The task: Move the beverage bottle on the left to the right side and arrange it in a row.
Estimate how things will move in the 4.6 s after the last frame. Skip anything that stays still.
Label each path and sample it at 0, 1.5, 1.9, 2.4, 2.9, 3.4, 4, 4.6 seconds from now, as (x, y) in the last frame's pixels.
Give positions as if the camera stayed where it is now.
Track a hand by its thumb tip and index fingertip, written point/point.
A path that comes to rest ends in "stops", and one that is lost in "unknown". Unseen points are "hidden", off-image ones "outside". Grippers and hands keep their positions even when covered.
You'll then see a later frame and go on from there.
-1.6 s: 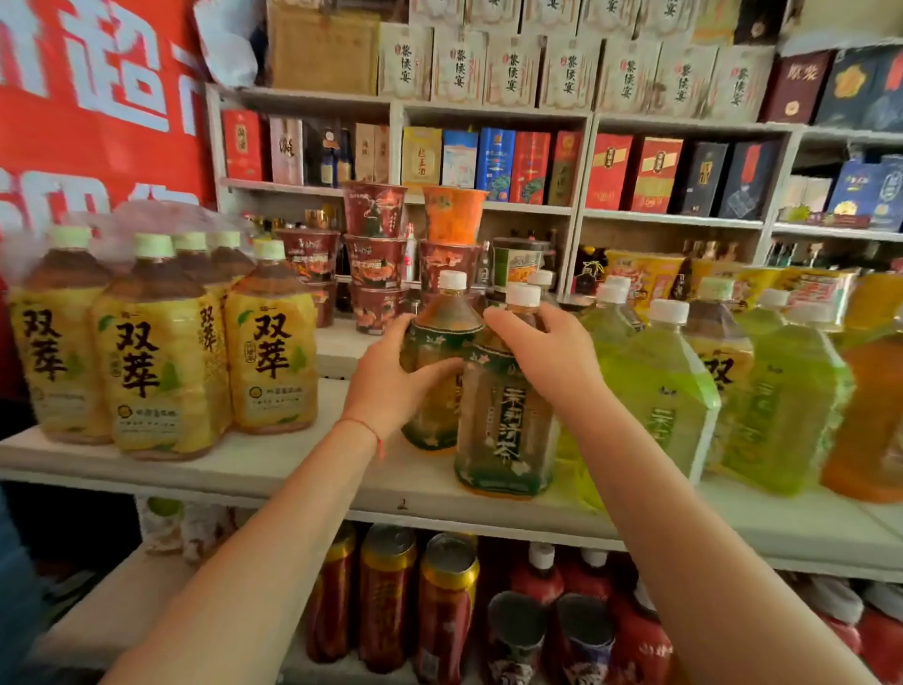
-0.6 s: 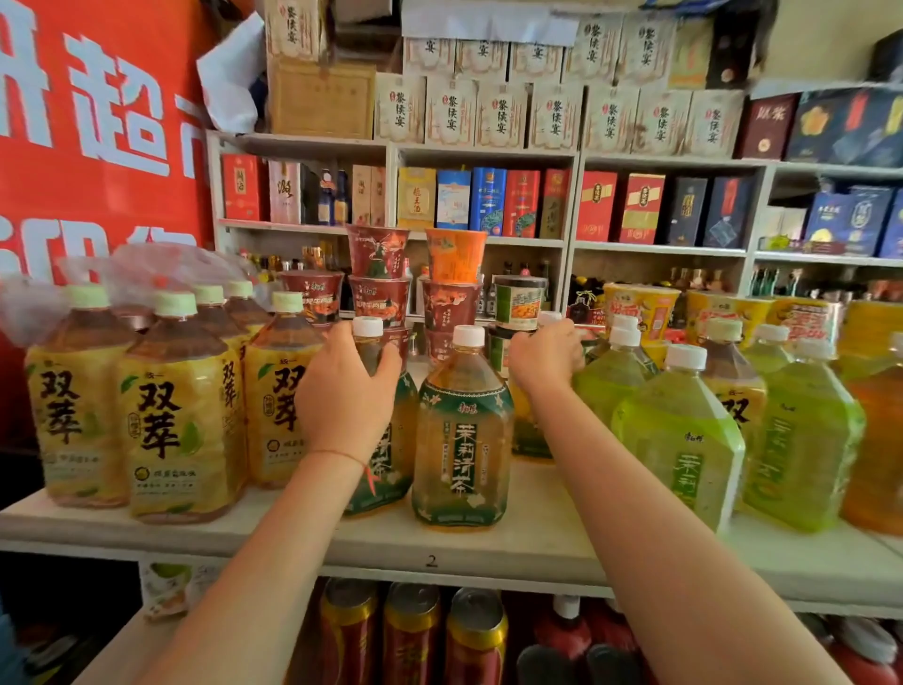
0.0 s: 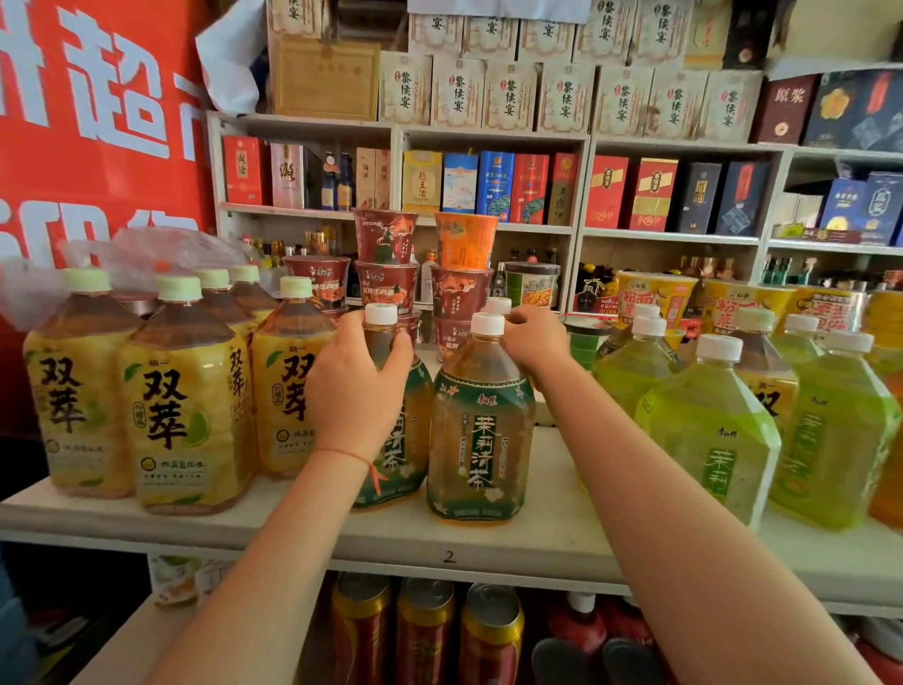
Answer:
dark green label jasmine tea bottle: (499, 353) (452, 362) stops
lime green drink bottle: (708, 438) (689, 448) (800, 458) (861, 456) outside outside stops
lime green drink bottle: (632, 384) (632, 384) (663, 426) (738, 462) (837, 463) stops
yellow label tea bottle: (759, 388) (759, 388) (759, 388) (759, 388) (759, 388) (736, 407) (704, 374) (282, 414)
left hand: (401, 329)/(382, 323) (627, 408)/(592, 366) (735, 399)/(623, 373) (828, 441)/(703, 396) outside/(773, 388) (770, 392)/(715, 377) (758, 335)/(667, 321) (161, 350)/(164, 329)
right hand: (496, 316)/(495, 322) (636, 435)/(756, 355) (761, 453)/(893, 373) (846, 462)/outside outside (828, 476)/(812, 415) (785, 435)/(796, 359) (223, 423)/(335, 369)

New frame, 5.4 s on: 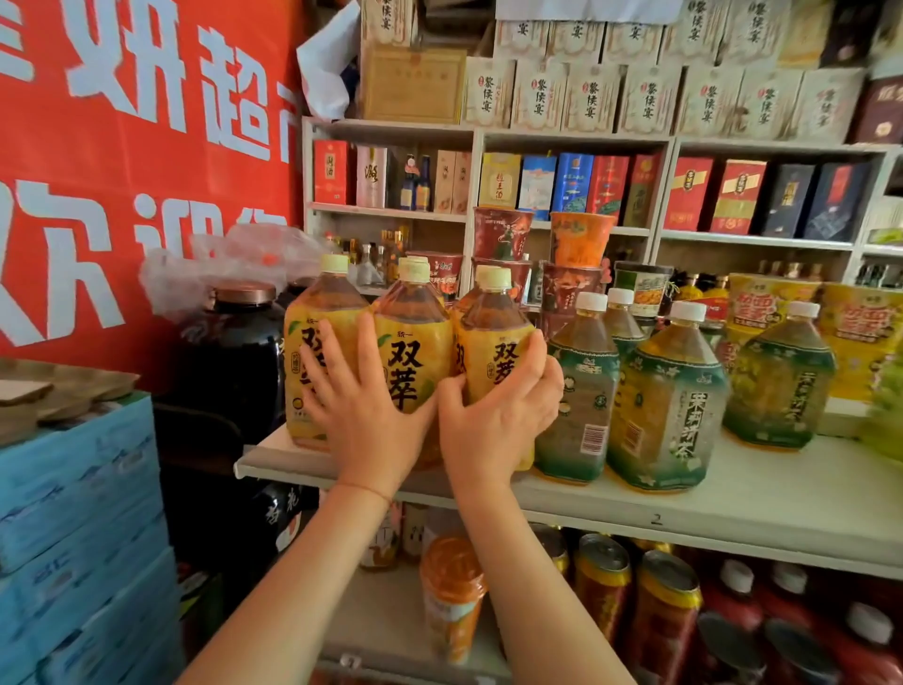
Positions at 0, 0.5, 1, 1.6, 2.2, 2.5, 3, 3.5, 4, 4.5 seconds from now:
dark green label jasmine tea bottle: (576, 395) (576, 395) (601, 390) (632, 407) (718, 403) stops
dark green label jasmine tea bottle: (667, 407) (667, 407) (673, 408) (718, 411) (794, 405) stops
dark green label jasmine tea bottle: (621, 346) (621, 346) (621, 346) (621, 346) (611, 375) (625, 375) (650, 360) (677, 343) stops
left hand: (447, 382)/(361, 319) (580, 387)/(579, 358) (638, 346)/(605, 281) (698, 365)/(645, 328) (652, 330)/(579, 316) (683, 324)/(603, 320) (828, 312)/(813, 296) outside outside outside
right hand: (460, 377)/(538, 335) (663, 377)/(684, 352) (653, 413)/(700, 359) (701, 403)/(760, 379) (789, 378)/(806, 360) (719, 401)/(792, 338) outside outside outside outside

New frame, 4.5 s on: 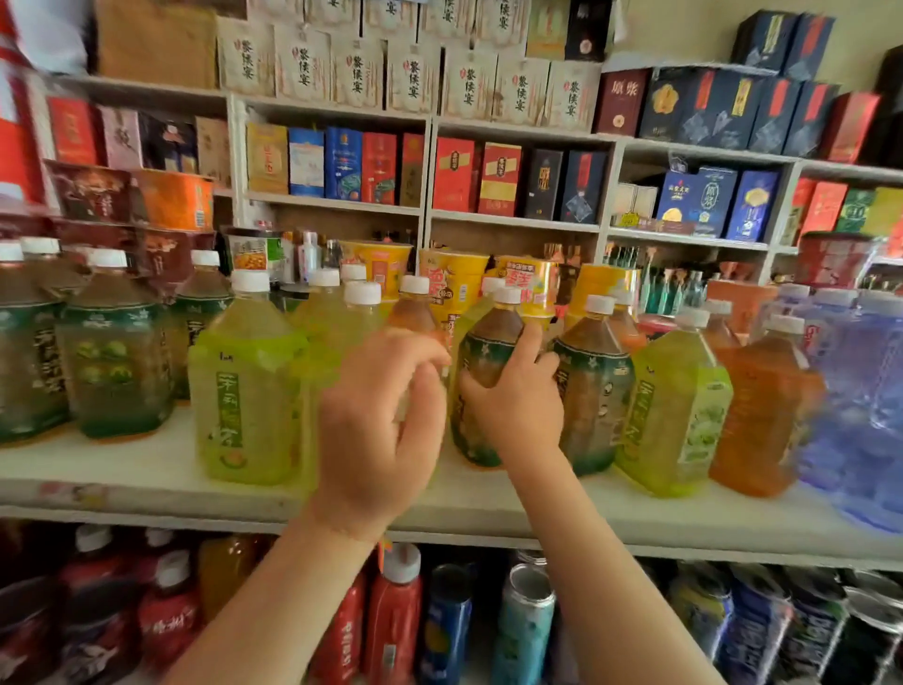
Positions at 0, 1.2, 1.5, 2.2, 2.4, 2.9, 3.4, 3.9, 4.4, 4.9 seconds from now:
dark green label jasmine tea bottle: (494, 381) (517, 405) (548, 365) outside outside outside outside outside outside outside
dark green label jasmine tea bottle: (590, 393) (576, 393) (613, 368) (108, 353) (8, 350) (57, 356) (151, 376) (185, 349) (177, 359) (177, 359)
orange drink bottle: (413, 332) (413, 332) (413, 332) (413, 332) (413, 332) (413, 332) (413, 332) (413, 332) (413, 332) (416, 351)
left hand: (417, 352)/(437, 347) (574, 388)/(498, 322) (607, 342)/(529, 264) outside outside outside outside outside outside (286, 355)/(302, 333)
right hand: (461, 363)/(535, 318) (547, 357)/(612, 306) (577, 331)/(652, 280) (1, 286)/(124, 196) outside/(27, 213) outside/(58, 254) (92, 342)/(160, 300) (127, 331)/(196, 293) (74, 340)/(103, 314) (304, 356)/(370, 312)

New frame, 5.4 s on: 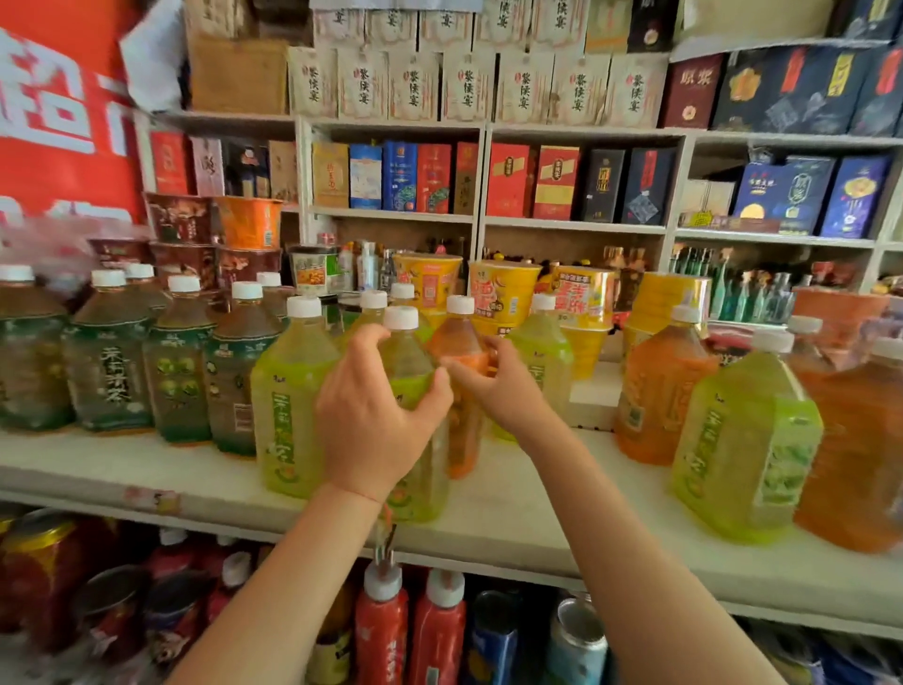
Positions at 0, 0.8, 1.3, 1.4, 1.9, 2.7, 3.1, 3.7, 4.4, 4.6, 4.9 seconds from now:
lime green drink bottle: (405, 421) (415, 415) (426, 419) stops
lime green drink bottle: (748, 442) (748, 442) (748, 442) (721, 440) (721, 442) (568, 425) (517, 403) (492, 399) stops
orange drink bottle: (459, 388) (551, 418) (602, 425) (595, 421) (610, 420) (677, 418) (677, 418) (660, 421) (695, 432) (698, 433) (720, 438)
orange drink bottle: (861, 452) (861, 452) (861, 452) (861, 452) (861, 452) (861, 452) (861, 452) (861, 452) (861, 451) (841, 447) (866, 448)
left hand: (443, 363)/(392, 331) (468, 392)/(415, 326) (592, 419)/(576, 368) (622, 408)/(572, 356) (651, 374)/(595, 363) (496, 393)/(486, 365) (471, 414)/(438, 343) (618, 422)/(602, 373) (782, 412)/(704, 368) (783, 413)/(705, 370) (803, 416)/(724, 385)
right hand: (440, 360)/(478, 335) (520, 367)/(578, 341) (656, 370)/(696, 340) (712, 384)/(766, 336) (724, 423)/(799, 370) (550, 412)/(617, 346) (482, 391)/(553, 343) (644, 405)/(727, 363) (864, 424)/outside (822, 434)/outside (888, 405)/outside

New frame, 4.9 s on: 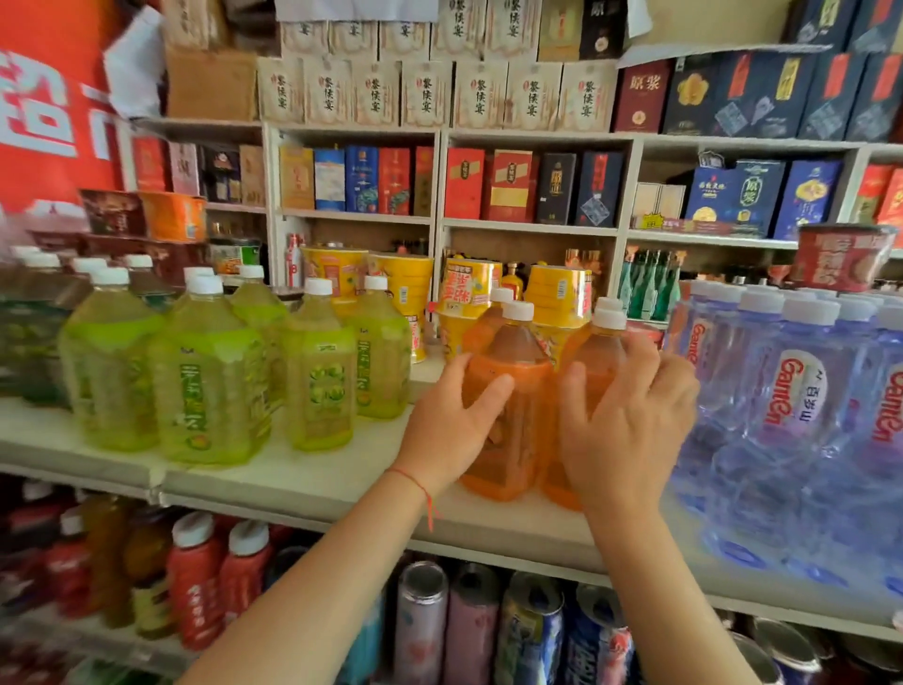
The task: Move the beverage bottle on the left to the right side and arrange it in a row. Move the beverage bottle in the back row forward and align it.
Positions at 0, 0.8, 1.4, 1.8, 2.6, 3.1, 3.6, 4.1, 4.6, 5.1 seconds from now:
left hand: (515, 375)/(489, 354) (30, 364)/(64, 367) outside outside outside outside outside outside outside outside
right hand: (581, 363)/(630, 342) (28, 348)/(49, 319) outside outside outside outside outside outside outside outside

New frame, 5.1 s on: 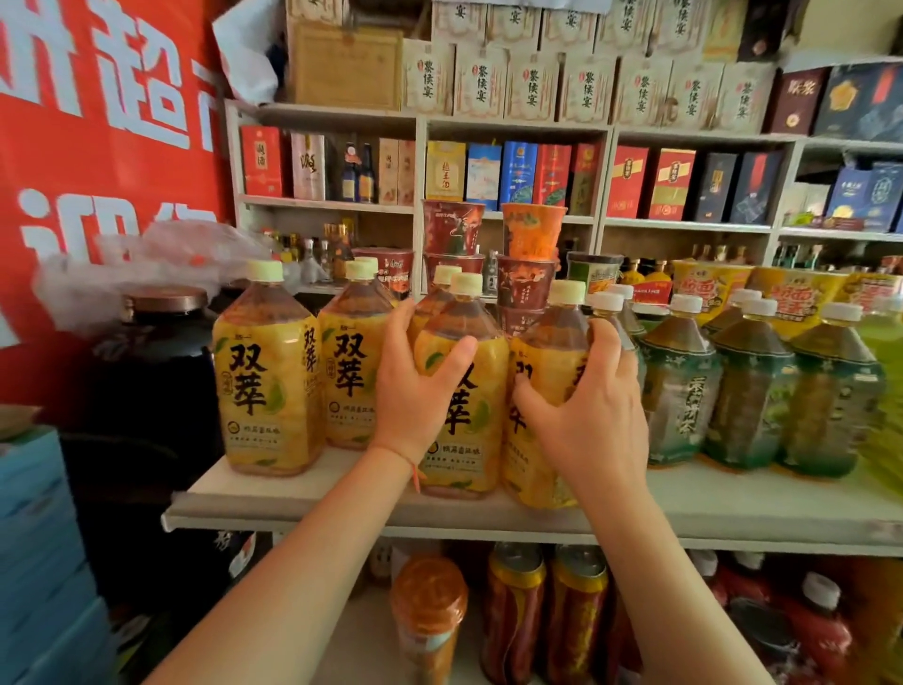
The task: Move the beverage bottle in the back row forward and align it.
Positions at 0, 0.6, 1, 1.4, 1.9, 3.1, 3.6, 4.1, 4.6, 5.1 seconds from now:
yellow label tea bottle: (268, 374) (268, 374) (268, 374) (268, 374) (277, 377) (241, 368) (208, 362) (207, 375) (300, 381) (288, 378)
yellow label tea bottle: (461, 391) (463, 384) (483, 375) (502, 377) stops
yellow label tea bottle: (357, 360) (357, 360) (357, 360) (357, 360) (362, 362) (435, 374) stops
yellow label tea bottle: (345, 297) (345, 297) (345, 297) (345, 297) (345, 297) (348, 342) (336, 350) (297, 359) (297, 359) hidden
left hand: (472, 338)/(422, 298) (494, 378)/(453, 344) (513, 363)/(466, 336) (506, 342)/(485, 337) (309, 338)/(239, 287) (265, 354)/(204, 297) (228, 342)/(158, 289) (222, 364)/(157, 296) (256, 348)/(239, 309) (212, 326)/(286, 340)
right hand: (519, 374)/(596, 317) (518, 378)/(593, 317) (524, 379)/(584, 307) (542, 374)/(613, 325) (333, 364)/(391, 332) (332, 362)/(397, 303) (288, 360)/(388, 326) (300, 356)/(347, 354) (341, 358)/(294, 373) (327, 353)/(274, 368)

